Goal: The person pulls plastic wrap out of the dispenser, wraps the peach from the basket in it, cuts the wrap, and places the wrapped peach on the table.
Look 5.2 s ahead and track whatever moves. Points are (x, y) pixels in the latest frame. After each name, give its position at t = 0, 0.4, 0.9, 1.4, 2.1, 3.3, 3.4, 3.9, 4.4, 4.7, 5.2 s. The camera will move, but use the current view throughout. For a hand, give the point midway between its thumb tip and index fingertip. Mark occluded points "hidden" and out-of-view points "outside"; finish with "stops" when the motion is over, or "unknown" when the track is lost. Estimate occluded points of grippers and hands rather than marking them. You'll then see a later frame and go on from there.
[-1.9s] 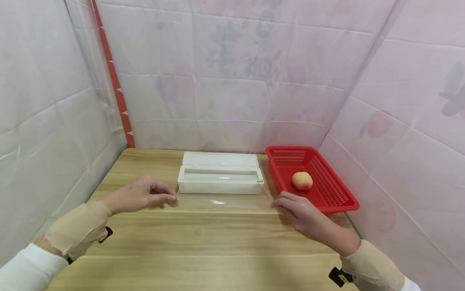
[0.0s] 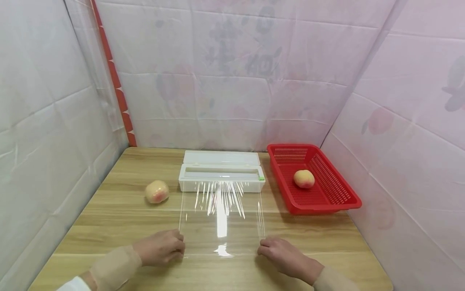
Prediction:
left hand: (186, 262) (187, 261) (191, 257) (197, 257) (197, 250) (198, 250) stops
right hand: (270, 260) (269, 260) (266, 261) (265, 257) (267, 259) (306, 175) (309, 173) (312, 173) (310, 175) (307, 177) (308, 179)

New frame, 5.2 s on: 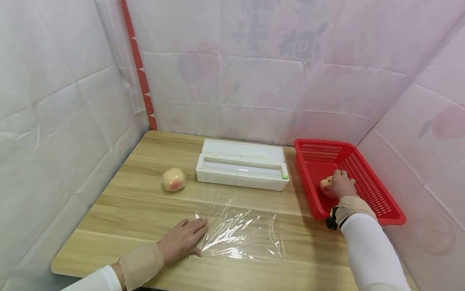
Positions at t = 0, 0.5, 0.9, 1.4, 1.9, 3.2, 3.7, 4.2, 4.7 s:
yellow-pink peach: (329, 186) (330, 191) (331, 194) (342, 188) (341, 183) (280, 209) (253, 221) (240, 227) (240, 228)
right hand: (339, 183) (337, 189) (344, 194) (354, 184) (352, 177) (284, 204) (255, 217) (242, 224) (243, 218)

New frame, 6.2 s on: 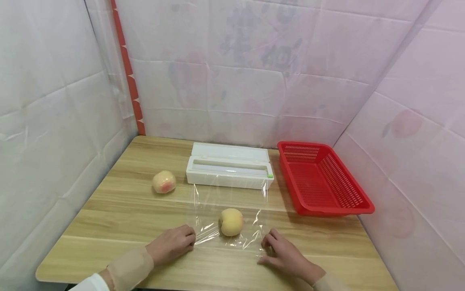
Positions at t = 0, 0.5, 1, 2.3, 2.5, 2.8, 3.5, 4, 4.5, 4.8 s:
clear plastic wrap sheet: (230, 215) (230, 211) (232, 211) (241, 201) (242, 197) (240, 196) (234, 194) (232, 195) (223, 195) (223, 194)
yellow-pink peach: (231, 221) (231, 221) (231, 221) (234, 218) (233, 216) (232, 214) (229, 209) (229, 204) stops
left hand: (198, 249) (199, 240) (204, 225) (245, 215) (245, 213) (243, 210) (240, 200) (227, 207) (203, 195) (200, 189)
right hand: (269, 257) (275, 243) (275, 235) (270, 219) (260, 221) (247, 224) (238, 213) (236, 210) (235, 208) (234, 206)

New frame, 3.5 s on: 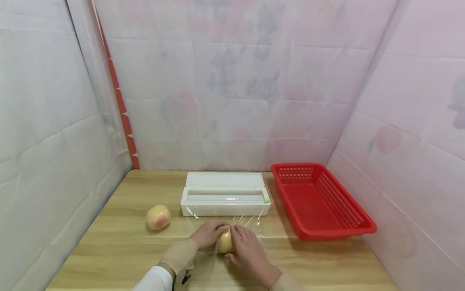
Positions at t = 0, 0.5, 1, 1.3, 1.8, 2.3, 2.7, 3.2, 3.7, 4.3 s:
clear plastic wrap sheet: (225, 226) (222, 227) (212, 229) (212, 228) (219, 222) (222, 221) stops
yellow-pink peach: (226, 240) (226, 236) (224, 234) (224, 234) (225, 232) (228, 229) (228, 227) (227, 226) stops
left hand: (236, 230) (224, 238) (197, 228) (195, 222) (227, 230) (235, 232) (233, 230) (230, 227) (233, 227) (232, 223)
right hand: (236, 245) (233, 241) (232, 239) (231, 237) (231, 236) (231, 231) (232, 229) (234, 229) (236, 226) (238, 221)

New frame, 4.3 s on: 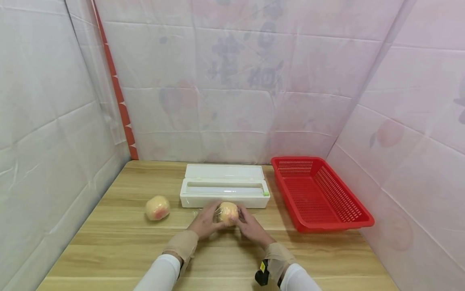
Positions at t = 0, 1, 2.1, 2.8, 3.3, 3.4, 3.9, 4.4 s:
clear plastic wrap sheet: (226, 213) (226, 214) (234, 217) stops
left hand: (232, 215) (230, 217) (238, 203) (278, 209) (274, 204) (271, 203) (260, 202) (248, 203)
right hand: (237, 213) (235, 213) (264, 203) (269, 209) stops

